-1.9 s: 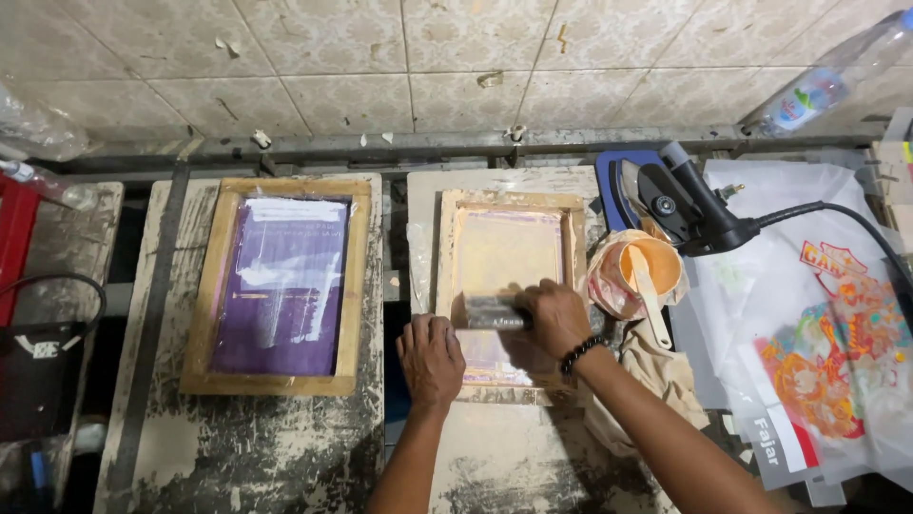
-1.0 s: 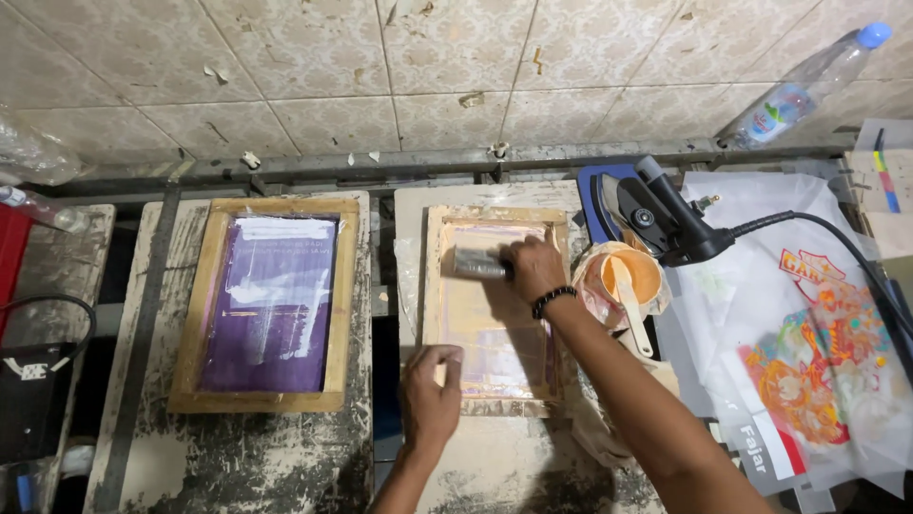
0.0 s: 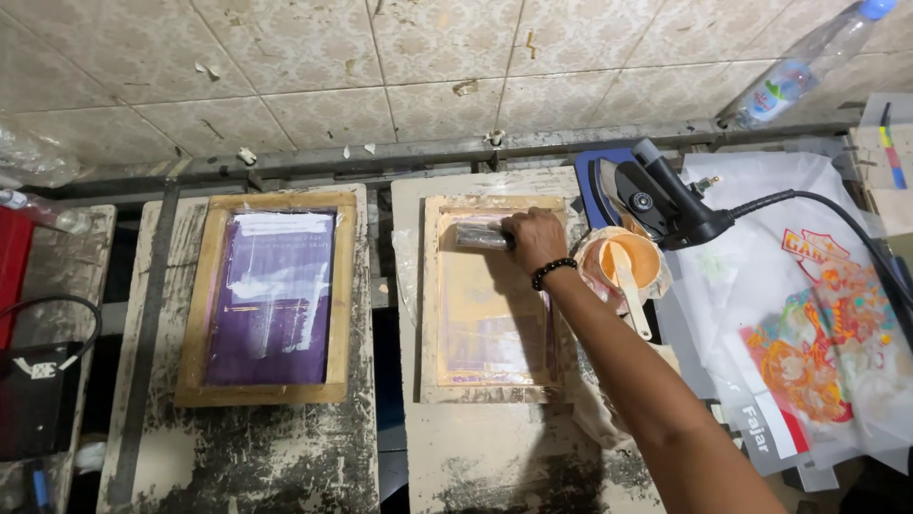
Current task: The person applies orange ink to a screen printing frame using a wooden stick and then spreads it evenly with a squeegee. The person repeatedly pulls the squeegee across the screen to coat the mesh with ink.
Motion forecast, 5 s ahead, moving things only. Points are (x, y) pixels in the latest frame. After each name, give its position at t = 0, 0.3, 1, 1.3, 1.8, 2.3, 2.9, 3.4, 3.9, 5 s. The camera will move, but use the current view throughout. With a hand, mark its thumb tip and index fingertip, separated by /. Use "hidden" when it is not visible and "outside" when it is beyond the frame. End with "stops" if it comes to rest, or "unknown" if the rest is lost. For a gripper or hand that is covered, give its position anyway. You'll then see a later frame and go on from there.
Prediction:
metal-handled squeegee: (488, 237) (487, 305) (495, 265) (479, 275) (482, 266) (488, 247) (480, 332) (493, 326) (485, 271) (481, 290)
left hand: (562, 207)/(574, 225) (518, 252)/(527, 262) unknown
right hand: (515, 250)/(509, 237) (513, 316)/(513, 308) (521, 273)/(516, 265) (496, 267)/(503, 271) (508, 278)/(507, 276) (515, 263)/(511, 251) (510, 337)/(511, 330) (516, 339)/(514, 320) (508, 286)/(504, 270) (498, 299)/(500, 292)

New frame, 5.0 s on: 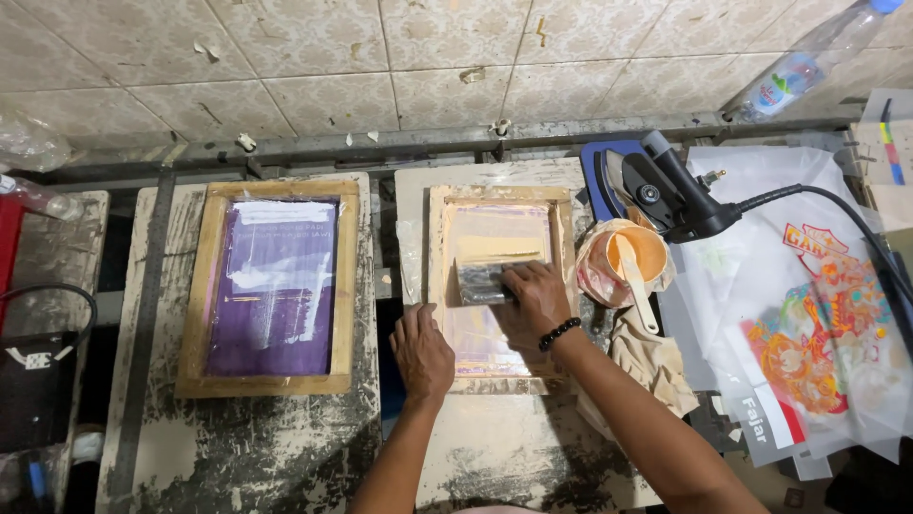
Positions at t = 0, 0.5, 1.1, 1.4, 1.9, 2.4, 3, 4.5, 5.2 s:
metal-handled squeegee: (489, 281) (486, 256) (488, 290) (493, 232) (487, 264) (494, 252) (499, 299) (485, 248) (483, 242)
right hand: (506, 290)/(508, 283) (510, 268)/(507, 259) (510, 296)/(507, 287) (517, 246)/(513, 237) (513, 276)/(510, 267) (522, 264)/(518, 254) (529, 309)/(532, 301) (508, 258)/(507, 250) (509, 246)/(505, 241)

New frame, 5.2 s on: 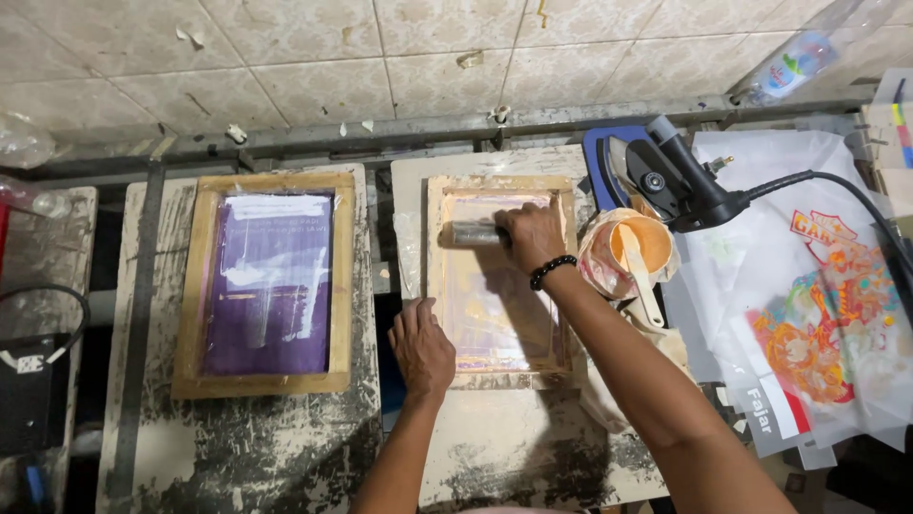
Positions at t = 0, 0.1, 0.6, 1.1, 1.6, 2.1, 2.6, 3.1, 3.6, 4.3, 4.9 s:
metal-handled squeegee: (482, 233) (483, 248) (486, 260) (485, 234) (484, 244) (484, 224) (490, 263) (494, 241) (488, 299) (485, 225) (490, 272)
right hand: (509, 237)/(505, 232) (506, 255)/(502, 251) (501, 269)/(503, 264) (512, 239)/(510, 232) (509, 255)/(505, 250) (511, 235)/(511, 225) (516, 267)/(515, 264) (518, 251)/(515, 246) (517, 308)/(517, 300) (514, 237)/(509, 230) (516, 277)/(513, 269)

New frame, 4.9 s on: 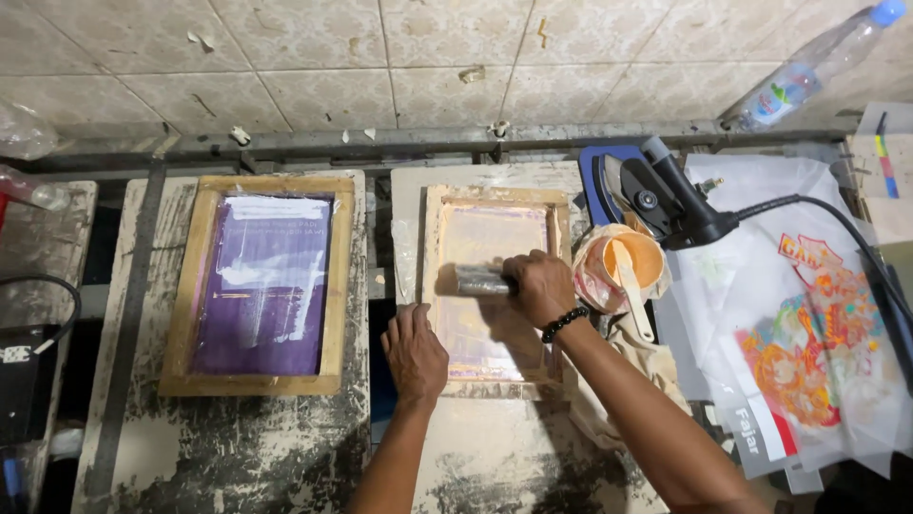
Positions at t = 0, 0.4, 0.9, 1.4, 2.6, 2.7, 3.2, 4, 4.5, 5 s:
metal-handled squeegee: (486, 281) (483, 302) (481, 288) (482, 259) (499, 244) (494, 236) (471, 259) (505, 315) (488, 318) (488, 298)
right hand: (511, 288)/(509, 280) (506, 304)/(508, 296) (509, 296)/(507, 291) (506, 260)/(502, 261) (524, 266)/(520, 248) (519, 253)/(516, 236) (499, 266)/(498, 257) (525, 311)/(525, 307) (503, 334)/(503, 314) (507, 313)/(511, 293)

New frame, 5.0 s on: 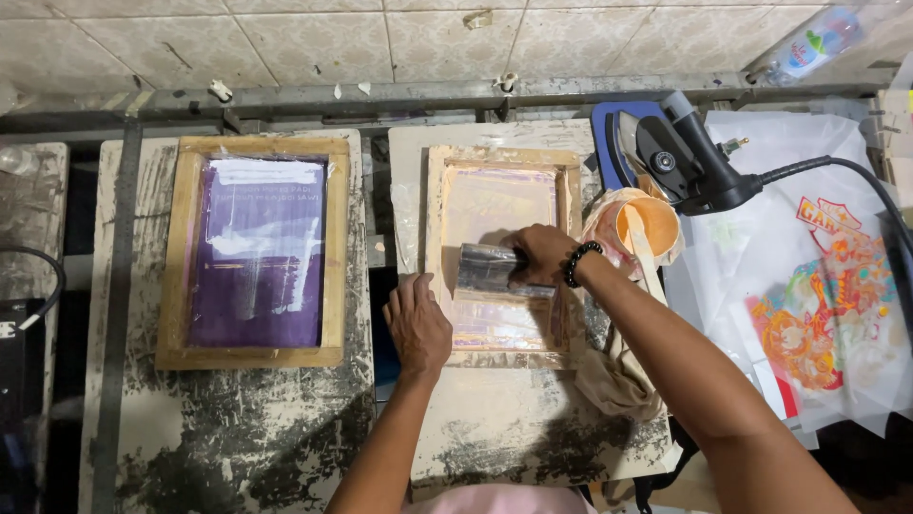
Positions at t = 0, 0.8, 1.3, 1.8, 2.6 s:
metal-handled squeegee: (491, 271) (490, 187) (499, 236) (477, 297) (466, 280)
left hand: (423, 296)/(432, 278) (423, 294)/(431, 277) (484, 289)/(481, 271) (448, 282)/(426, 274) (430, 252)/(411, 247)
right hand: (510, 286)/(515, 266) (513, 201)/(507, 180) (514, 261)/(516, 242) (619, 313)/(640, 288) (675, 301)/(688, 294)

